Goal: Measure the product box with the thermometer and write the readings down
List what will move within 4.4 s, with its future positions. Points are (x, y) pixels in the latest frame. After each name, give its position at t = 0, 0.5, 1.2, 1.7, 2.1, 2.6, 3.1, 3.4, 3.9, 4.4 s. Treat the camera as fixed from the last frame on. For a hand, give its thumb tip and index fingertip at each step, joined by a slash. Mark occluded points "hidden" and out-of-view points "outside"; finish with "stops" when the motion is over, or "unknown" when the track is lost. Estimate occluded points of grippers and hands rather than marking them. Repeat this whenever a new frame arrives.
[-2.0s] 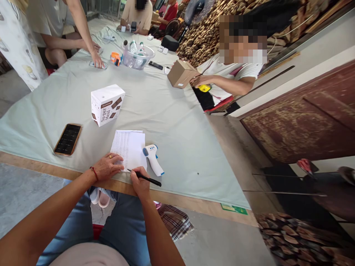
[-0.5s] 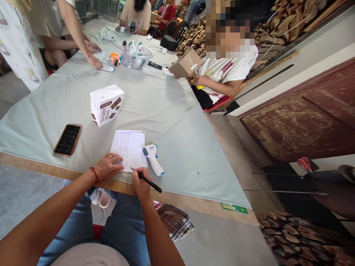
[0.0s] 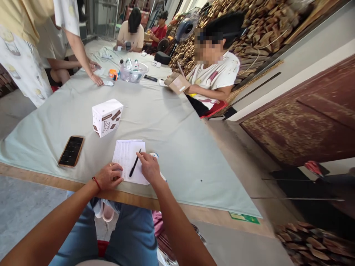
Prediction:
white Super Meal product box: (108, 117) (106, 117) (114, 141) stops
white and blue infrared thermometer: (157, 163) (153, 164) (149, 164) (116, 164) (116, 164) (117, 164) (117, 165) (122, 168) (146, 172) (159, 175)
left hand: (122, 179)/(119, 182) (107, 133)/(94, 121) (101, 145)/(102, 141) (100, 146)/(101, 141) (101, 147)/(100, 141) (101, 147)/(102, 140) (101, 147)/(103, 141) (101, 147)/(101, 141) (101, 146)/(101, 140) (103, 145)/(101, 138)
right hand: (145, 161)/(136, 154) (150, 169)/(156, 163) (144, 166)/(141, 168) (116, 166)/(115, 173) (116, 165)/(115, 173) (116, 166)/(115, 174) (116, 167)/(115, 174) (120, 167)/(118, 175) (144, 172)/(137, 176) (154, 174)/(147, 177)

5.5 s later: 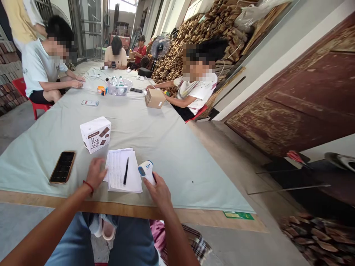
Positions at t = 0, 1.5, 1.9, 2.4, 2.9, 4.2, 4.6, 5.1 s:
black pen: (126, 171) (137, 186) (138, 191) (138, 191) (136, 189) stops
left hand: (106, 168)/(103, 162) (117, 186)/(117, 180) (117, 185)/(117, 186) stops
right hand: (145, 179)/(149, 173) (138, 180)/(132, 176) (128, 186)/(125, 183) (126, 186)/(126, 189) stops

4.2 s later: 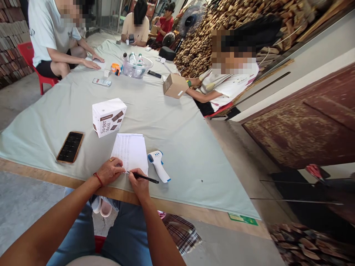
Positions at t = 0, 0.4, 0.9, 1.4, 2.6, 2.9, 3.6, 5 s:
white Super Meal product box: (109, 117) (109, 117) (109, 117) (109, 117) (109, 117) (107, 117) (114, 140) (113, 140)
white and blue infrared thermometer: (158, 165) (158, 165) (158, 165) (158, 165) (154, 160) (154, 161) (126, 153) (123, 148)
black pen: (143, 177) (144, 177) (143, 177) (143, 177) (136, 154) stops
left hand: (123, 170)/(125, 172) (123, 170)/(125, 173) (122, 170)/(125, 172) (123, 170)/(125, 173) (108, 146)/(101, 143) (104, 132)/(94, 122) (101, 148)/(101, 141) (101, 148)/(101, 141)
right hand: (131, 173)/(130, 175) (132, 173)/(130, 175) (132, 174)/(131, 176) (132, 173)/(131, 175) (151, 165)/(160, 159) (152, 165)/(155, 162) (120, 152)/(122, 158) (117, 149)/(119, 155)

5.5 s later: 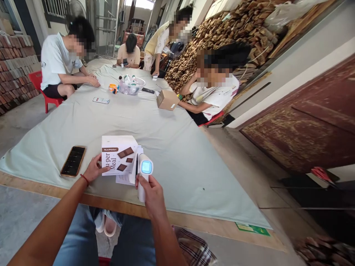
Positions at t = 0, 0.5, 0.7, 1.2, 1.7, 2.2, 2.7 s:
white Super Meal product box: (119, 155) (106, 134) (109, 131) stops
white and blue infrared thermometer: (144, 175) (170, 187) (164, 178) (153, 167) (156, 173) stops
black pen: (136, 166) (136, 166) (136, 166) (136, 166) (137, 159) (144, 184) (148, 187)
left hand: (109, 168)/(106, 155) (106, 147)/(96, 140) (106, 149)/(93, 142) (123, 181)/(123, 178) (124, 183)/(123, 180) (125, 182)/(125, 180) (126, 183)/(127, 184)
right hand: (139, 175)/(137, 180) (162, 187)/(158, 188) (158, 181)/(159, 176) (149, 170)/(151, 165) (137, 166)/(133, 158) (139, 180)/(137, 174) (136, 184)/(135, 185)

